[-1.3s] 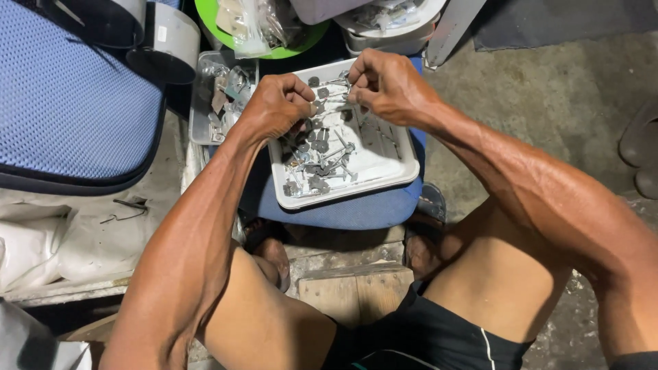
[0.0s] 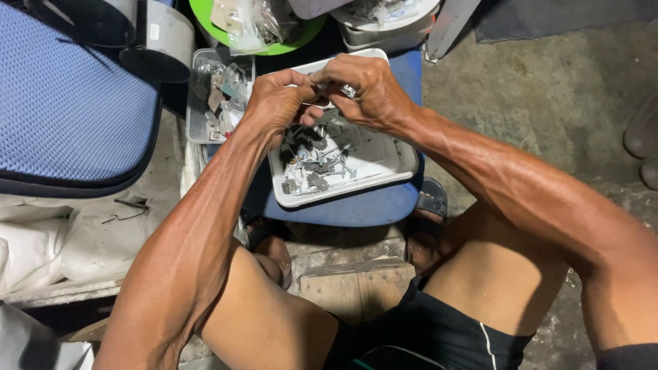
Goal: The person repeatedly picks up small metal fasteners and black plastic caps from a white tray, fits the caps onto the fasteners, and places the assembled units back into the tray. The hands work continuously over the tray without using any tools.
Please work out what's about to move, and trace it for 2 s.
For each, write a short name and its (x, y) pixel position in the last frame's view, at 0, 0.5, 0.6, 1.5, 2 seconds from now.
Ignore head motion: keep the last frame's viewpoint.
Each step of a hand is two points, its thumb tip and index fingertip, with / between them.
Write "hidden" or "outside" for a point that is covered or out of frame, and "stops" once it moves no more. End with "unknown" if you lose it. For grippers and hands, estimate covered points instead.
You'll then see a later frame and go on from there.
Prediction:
left hand: (313, 91)/(313, 89) (323, 80)/(320, 74) (329, 82)/(329, 78) (316, 144)/(318, 137) (333, 128)/(335, 127)
right hand: (335, 87)/(312, 79) (328, 74)/(320, 62) (336, 80)/(331, 75) (355, 148)/(345, 147) (388, 136)/(376, 138)

